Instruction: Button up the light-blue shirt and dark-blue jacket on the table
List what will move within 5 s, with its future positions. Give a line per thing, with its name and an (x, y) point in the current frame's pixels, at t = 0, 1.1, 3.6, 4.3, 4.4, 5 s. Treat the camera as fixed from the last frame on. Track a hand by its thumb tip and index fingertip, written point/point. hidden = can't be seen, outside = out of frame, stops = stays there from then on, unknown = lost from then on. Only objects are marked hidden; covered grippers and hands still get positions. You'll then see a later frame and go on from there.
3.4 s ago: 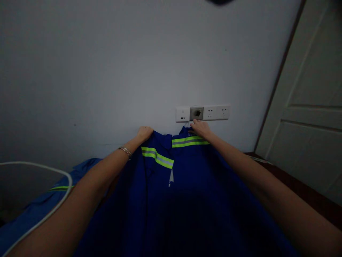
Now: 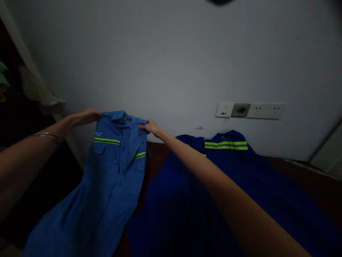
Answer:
light-blue short-sleeved shirt: (107, 186) (130, 114) (131, 126) (146, 125) (147, 128) (141, 142)

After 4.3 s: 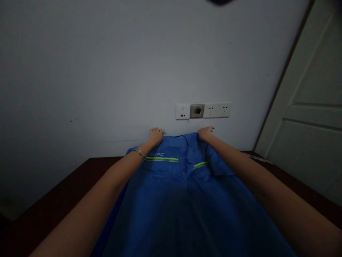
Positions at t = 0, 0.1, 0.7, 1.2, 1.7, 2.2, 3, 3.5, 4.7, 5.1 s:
light-blue short-sleeved shirt: (183, 198) (184, 202) (184, 227) (186, 239) (186, 239) (183, 227) (182, 211) (182, 210) stops
left hand: (162, 134)/(160, 132) (163, 138)/(161, 135) (168, 161)/(167, 158) (179, 184)/(178, 174) (178, 190)/(177, 179) (172, 182)/(174, 181) (174, 168)/(172, 167) (175, 169)/(173, 167) (175, 163)/(177, 163) (178, 172)/(180, 171)
right hand: (201, 135)/(202, 134) (201, 138)/(201, 136) (197, 175)/(199, 171) (189, 196)/(188, 184) (188, 201)/(187, 189) (186, 175)/(187, 177) (188, 170)/(184, 163) (194, 166)/(191, 163) (195, 156)/(193, 157) (196, 164)/(195, 166)

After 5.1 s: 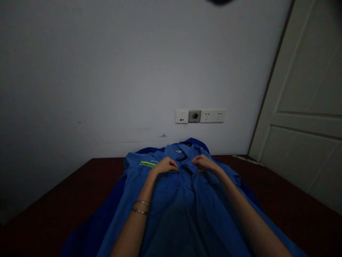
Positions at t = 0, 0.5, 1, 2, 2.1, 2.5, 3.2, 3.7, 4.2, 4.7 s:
right hand: (193, 163)/(193, 164) (188, 156)/(187, 157) (184, 159)/(182, 159) (183, 160)/(182, 162) (182, 161)/(182, 162) (183, 162)/(182, 163) (184, 165)/(182, 164) (182, 168)/(184, 167) (182, 167)/(181, 169) (186, 163)/(183, 164)

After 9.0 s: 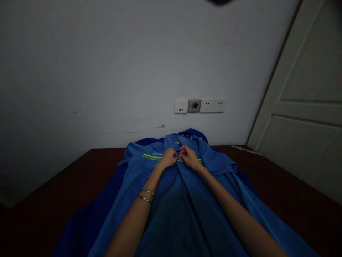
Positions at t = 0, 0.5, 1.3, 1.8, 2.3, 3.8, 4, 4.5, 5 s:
right hand: (180, 155)/(179, 151) (183, 155)/(181, 155) (182, 159)/(181, 159) (181, 157)/(181, 157) (183, 153)/(179, 153) (182, 155)/(177, 150) (182, 155)/(178, 149) (180, 153)/(181, 147) (182, 154)/(180, 153)

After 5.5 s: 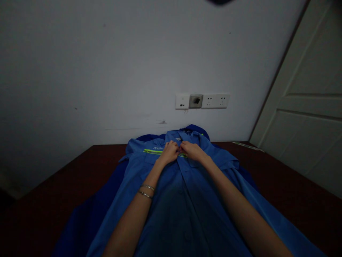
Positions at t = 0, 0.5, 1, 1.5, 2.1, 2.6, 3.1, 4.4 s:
light-blue short-sleeved shirt: (181, 193) (181, 193) (181, 192) (181, 192) (181, 194) (181, 204) (180, 206) (181, 198)
left hand: (180, 152)/(179, 153) (178, 150)/(178, 151) (177, 152)/(178, 151) (175, 147)/(176, 148) (173, 143)/(173, 146) (177, 161)/(177, 162) (176, 170)/(176, 170) (178, 170)/(180, 166)
right hand: (182, 151)/(181, 151) (183, 150)/(181, 150) (181, 151)/(181, 152) (185, 145)/(182, 145) (188, 151)/(184, 152) (185, 181)/(185, 178) (185, 182)/(183, 180) (190, 165)/(184, 161)

